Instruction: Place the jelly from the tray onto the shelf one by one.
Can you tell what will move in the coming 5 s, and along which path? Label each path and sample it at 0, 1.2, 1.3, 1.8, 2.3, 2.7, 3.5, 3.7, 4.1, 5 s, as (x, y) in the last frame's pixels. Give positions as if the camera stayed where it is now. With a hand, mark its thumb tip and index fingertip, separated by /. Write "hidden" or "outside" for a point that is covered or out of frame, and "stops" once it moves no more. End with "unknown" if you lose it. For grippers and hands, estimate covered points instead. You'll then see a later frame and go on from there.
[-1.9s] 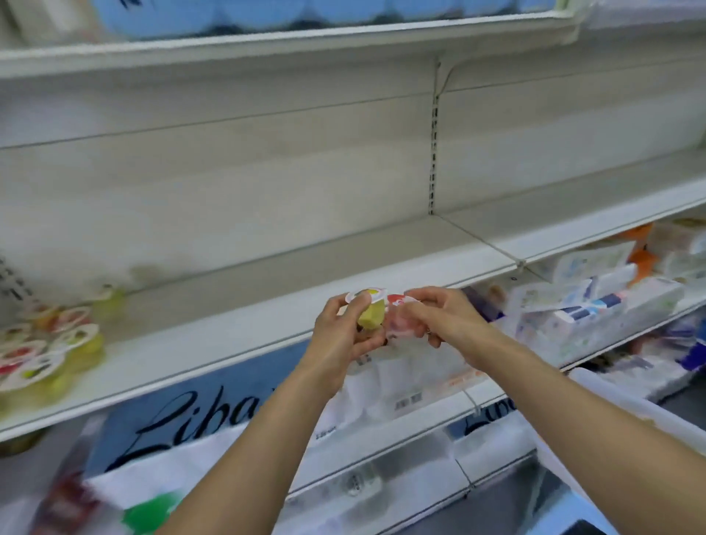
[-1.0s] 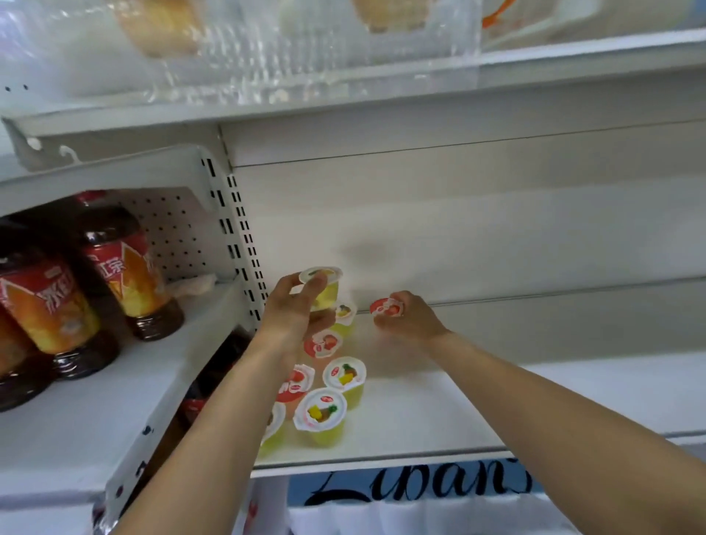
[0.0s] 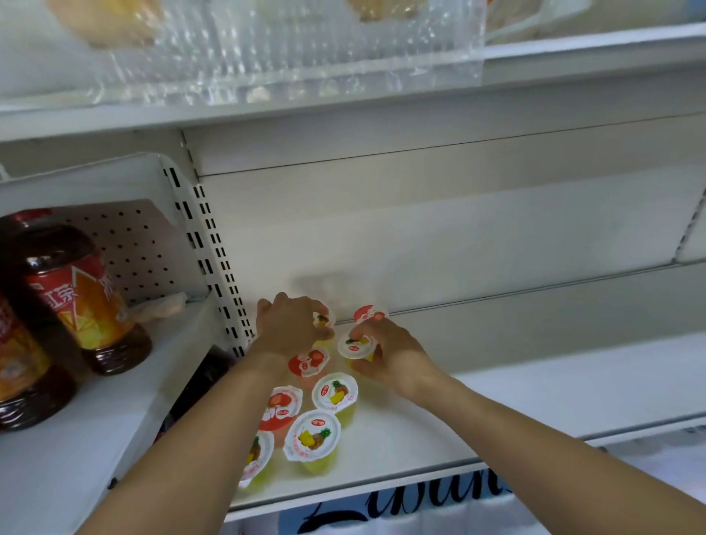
orange jelly cup: hidden hidden hidden hidden hidden hidden outside outside outside (398, 351)
orange jelly cup: hidden hidden hidden hidden hidden hidden outside outside outside (336, 370)
left hand: (334, 325)/(327, 312) outside outside outside outside outside outside outside outside (360, 372)/(328, 334)
right hand: (350, 361)/(351, 337) outside outside outside outside outside outside outside outside (380, 348)/(406, 328)

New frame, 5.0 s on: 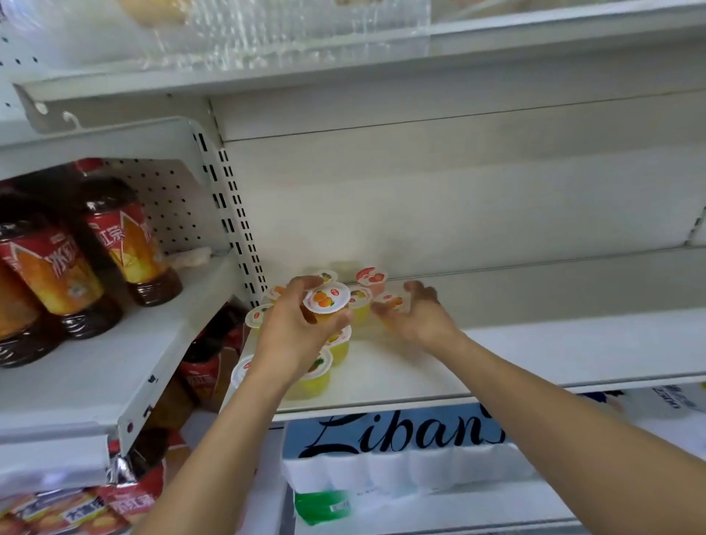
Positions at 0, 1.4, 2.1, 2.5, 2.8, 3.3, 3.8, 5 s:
orange jelly cup: (327, 302) (375, 330) stops
pink jelly cup: hidden hidden hidden hidden hidden outside outside (425, 396)
yellow jelly cup: hidden hidden hidden hidden hidden outside outside (484, 380)
left hand: (351, 312)/(326, 281) (596, 371)/(570, 310) outside outside outside outside outside (436, 380)/(412, 369)
right hand: (374, 301)/(402, 287) (625, 371)/(619, 334) outside outside outside outside outside (456, 386)/(462, 343)

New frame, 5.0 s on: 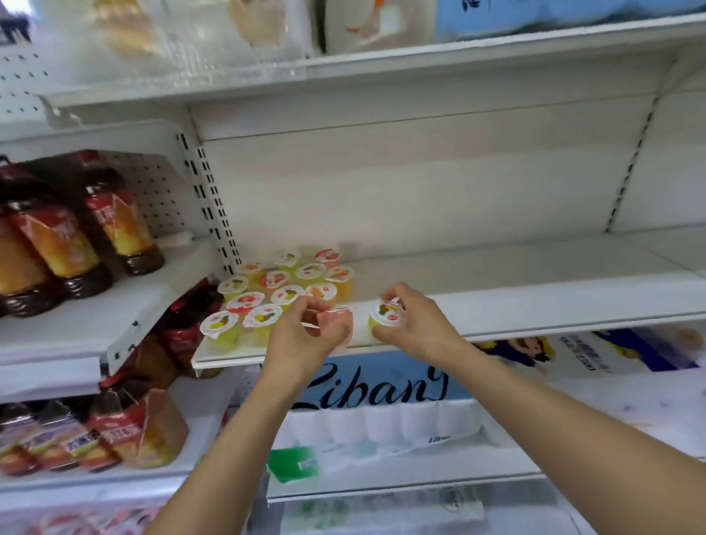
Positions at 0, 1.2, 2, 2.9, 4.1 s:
pink jelly cup: (335, 325) (295, 317) (306, 315) stops
yellow jelly cup: (386, 318) (345, 306) stops
left hand: (349, 317)/(332, 310) (269, 349)/(261, 322) (336, 306)/(320, 271) outside outside
right hand: (372, 328)/(381, 297) (288, 328)/(295, 314) (370, 301)/(376, 279) outside outside

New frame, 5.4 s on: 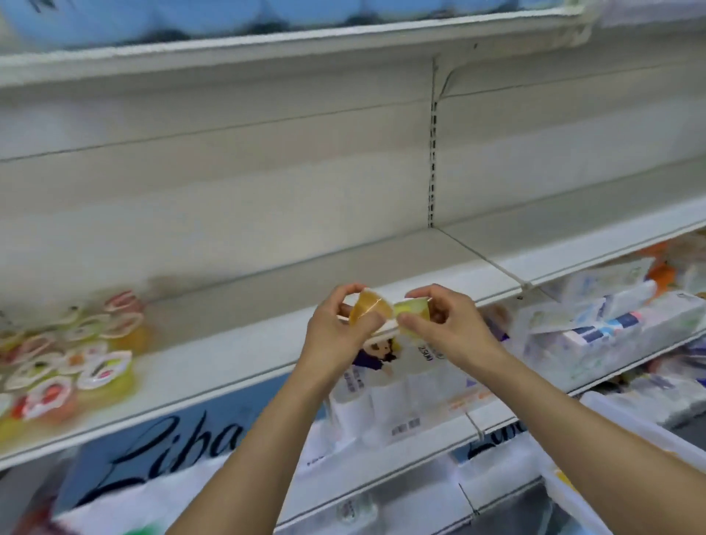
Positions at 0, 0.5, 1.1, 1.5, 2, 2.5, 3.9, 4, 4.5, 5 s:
orange jelly cup: (371, 309) (117, 288) (55, 280) (116, 263) (155, 303) hidden hidden hidden hidden hidden
yellow jelly cup: (411, 313) (206, 314) (163, 284) (155, 285) stops
left hand: (388, 310)/(375, 287) (151, 291)/(124, 275) (86, 283)/(57, 268) (130, 280)/(114, 246) (136, 300)/(132, 284) (177, 266)/(168, 235) (674, 446)/(659, 432) (677, 448)/(655, 433) (686, 459)/(668, 447) (679, 449)/(672, 434)
right hand: (398, 316)/(403, 299) (204, 326)/(210, 307) (160, 298)/(172, 279) (117, 262)/(123, 249) (152, 318)/(170, 292) (216, 291)/(224, 262) outside outside outside (700, 474)/outside

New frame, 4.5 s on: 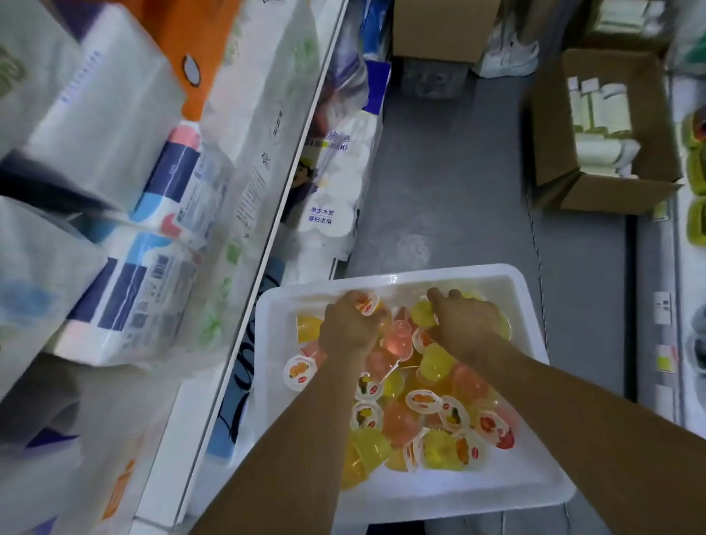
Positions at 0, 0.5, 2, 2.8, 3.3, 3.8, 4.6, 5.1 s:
orange jelly cup: (367, 307) (345, 404) hidden hidden hidden hidden hidden hidden
yellow jelly cup: (425, 312) (426, 402) hidden hidden hidden hidden hidden hidden
left hand: (390, 305)/(370, 295) (373, 416)/(356, 382) unknown
right hand: (428, 324)/(432, 290) (412, 433)/(431, 371) unknown

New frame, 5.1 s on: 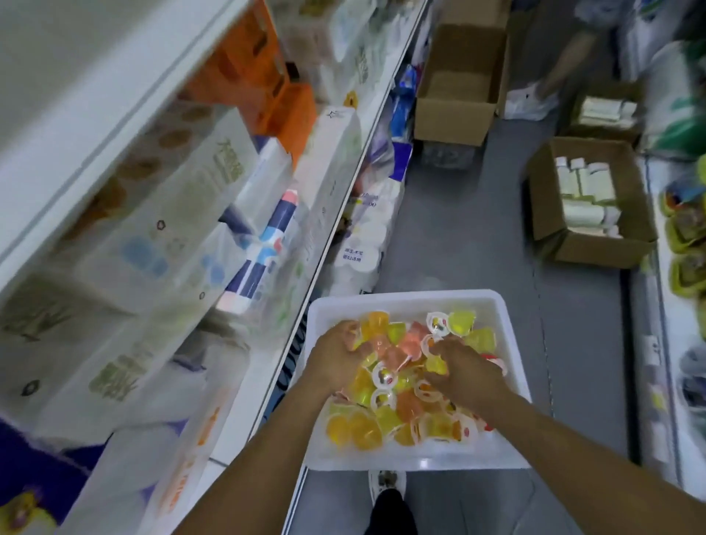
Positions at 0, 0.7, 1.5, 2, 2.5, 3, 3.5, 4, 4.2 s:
orange jelly cup: (375, 324) (378, 320) outside hidden hidden hidden hidden hidden hidden
pink jelly cup: hidden (400, 358) outside hidden hidden hidden hidden hidden hidden
left hand: (375, 345)/(361, 328) (391, 323)/(371, 317) outside unknown
right hand: (424, 369)/(427, 348) (394, 362)/(410, 340) outside unknown

